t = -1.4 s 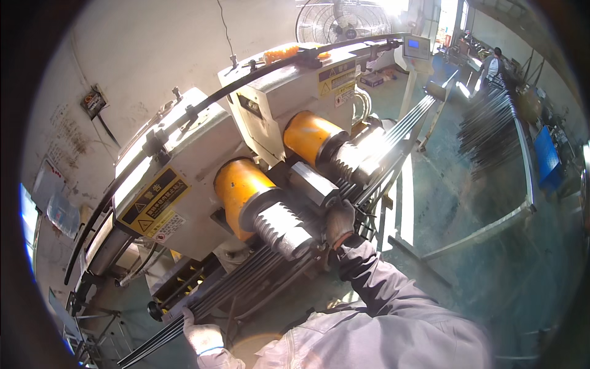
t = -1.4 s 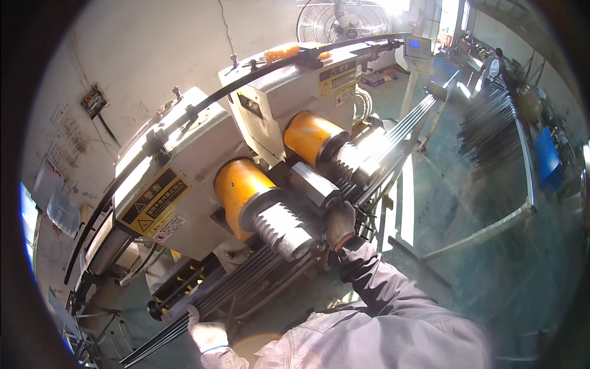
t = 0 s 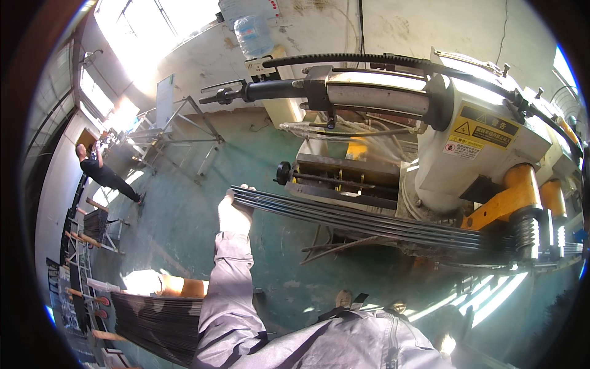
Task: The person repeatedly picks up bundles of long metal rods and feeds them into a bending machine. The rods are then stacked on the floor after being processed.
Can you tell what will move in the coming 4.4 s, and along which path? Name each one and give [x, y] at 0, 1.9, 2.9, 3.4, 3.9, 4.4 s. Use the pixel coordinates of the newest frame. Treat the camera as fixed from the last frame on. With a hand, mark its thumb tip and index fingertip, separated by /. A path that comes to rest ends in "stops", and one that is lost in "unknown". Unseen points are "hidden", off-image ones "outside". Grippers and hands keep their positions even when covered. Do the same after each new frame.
bundle of long metal rods: [540, 249] [506, 244] [501, 233] [509, 227] [523, 234] [526, 243]
left hand: [231, 189]/[239, 187] [377, 230]/[385, 229] unknown
right hand: [448, 327]/[442, 334] [489, 309]/[485, 314] [529, 235]/[522, 230] [538, 226]/[537, 218] [532, 220]/[532, 213] [532, 227]/[533, 220]

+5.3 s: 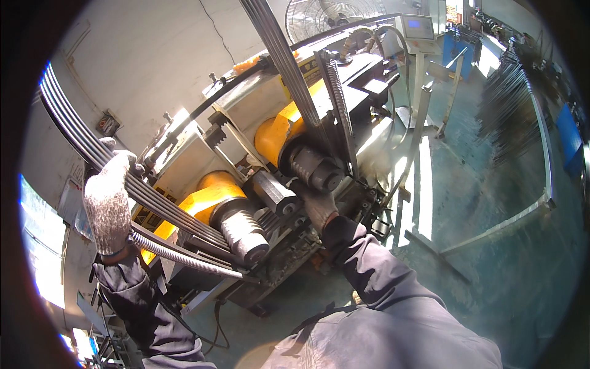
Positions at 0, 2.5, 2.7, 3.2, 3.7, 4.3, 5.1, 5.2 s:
bundle of long metal rods: [293, 205] [553, 229] [546, 198] hidden hidden hidden hidden hidden
left hand: [123, 174]/[129, 159] [413, 314]/[423, 316] [434, 295]/[439, 292] [423, 322]/[417, 320] outside unknown
right hand: [296, 184]/[291, 179] [559, 199]/[560, 198] [552, 177]/[553, 177] [481, 231]/[479, 221] [388, 317]/[383, 311] outside outside outside

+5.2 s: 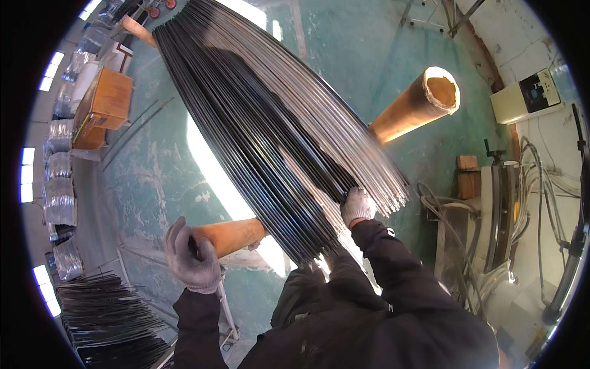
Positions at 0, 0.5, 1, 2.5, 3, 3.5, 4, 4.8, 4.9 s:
bundle of long metal rods: [272, 120] [274, 125] [303, 187] outside [460, 368] outside outside outside outside
left hand: [198, 241]/[187, 227] [200, 237]/[189, 225] [304, 252]/[303, 244] [526, 313]/[525, 310] [517, 294]/[514, 293] [529, 277]/[526, 279] [525, 276]/[523, 274] [529, 261]/[529, 264] [539, 235]/[536, 238]
right hand: [344, 201]/[353, 195] [339, 205]/[347, 198] [375, 317]/[385, 314] outside outside outside outside [414, 359]/[410, 357] [410, 356]/[406, 353]

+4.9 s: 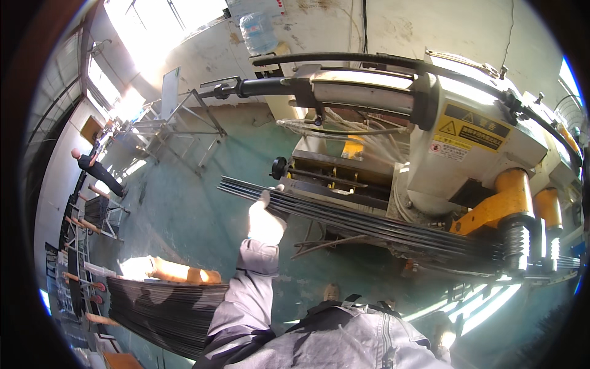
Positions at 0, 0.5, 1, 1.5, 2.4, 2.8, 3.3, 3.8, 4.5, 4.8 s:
bundle of long metal rods: [525, 261] [496, 248] [520, 249] [512, 278] [512, 251] [512, 251] [522, 255] [533, 261] [522, 256] [519, 254]
left hand: [264, 190]/[274, 190] [221, 180]/[229, 174] [211, 192]/[226, 184] [348, 265]/[347, 257] [354, 220]/[359, 214] [337, 207]/[342, 204] [396, 106]/[401, 100] [549, 54]/[536, 31] unknown
right hand: [446, 320]/[441, 324] [416, 338]/[416, 343] [423, 314]/[422, 317] [449, 313]/[449, 317] [499, 311]/[498, 312] [553, 273]/[558, 271] unknown

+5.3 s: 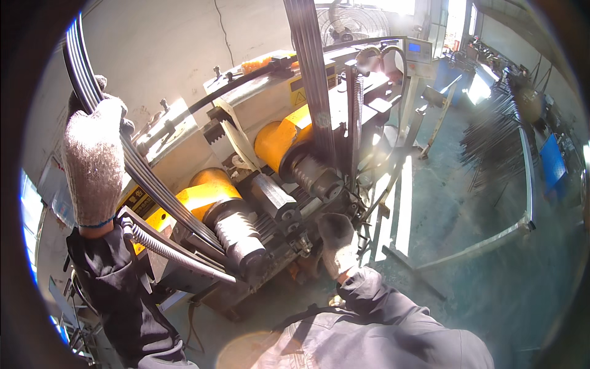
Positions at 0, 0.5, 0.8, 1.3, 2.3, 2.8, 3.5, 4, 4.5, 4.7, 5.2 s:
bundle of long metal rods: [286, 220] [283, 225] [284, 228] [285, 232] [336, 255] [516, 263] [508, 186] [508, 163] [511, 167] [510, 166] [519, 167]
left hand: [112, 101]/[115, 101] [111, 150]/[108, 136] [117, 172]/[115, 153] [115, 175]/[113, 153] [128, 315]/[110, 281] [367, 332]/[374, 324] [539, 214]/[534, 205] [530, 165]/[520, 156] [526, 157]/[518, 149] [525, 155]/[518, 148] [525, 152]/[524, 144]
right hand: [319, 223]/[317, 215] [296, 196]/[291, 194] [294, 205]/[289, 201] [289, 210]/[288, 204] [329, 239]/[326, 236] [530, 243]/[530, 243] [528, 180]/[526, 178] [526, 163]/[525, 161] [539, 158]/[538, 157] [526, 162]/[524, 159] [521, 147]/[516, 145]

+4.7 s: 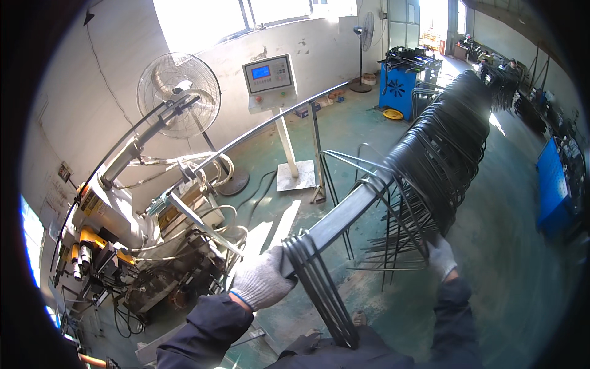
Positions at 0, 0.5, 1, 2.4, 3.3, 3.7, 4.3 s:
bundle of long metal rods: [395, 189] [382, 201] [382, 206] hidden hidden hidden hidden
bundle of long metal rods: [312, 272] [329, 279] [355, 253] hidden hidden hidden hidden
left hand: [299, 276]/[278, 259] [291, 272]/[281, 257] [368, 254]/[362, 257] outside unknown
right hand: [422, 243]/[424, 234] [381, 225]/[374, 219] [453, 248]/[448, 228] [267, 364]/[265, 355] outside/[130, 368] outside outside

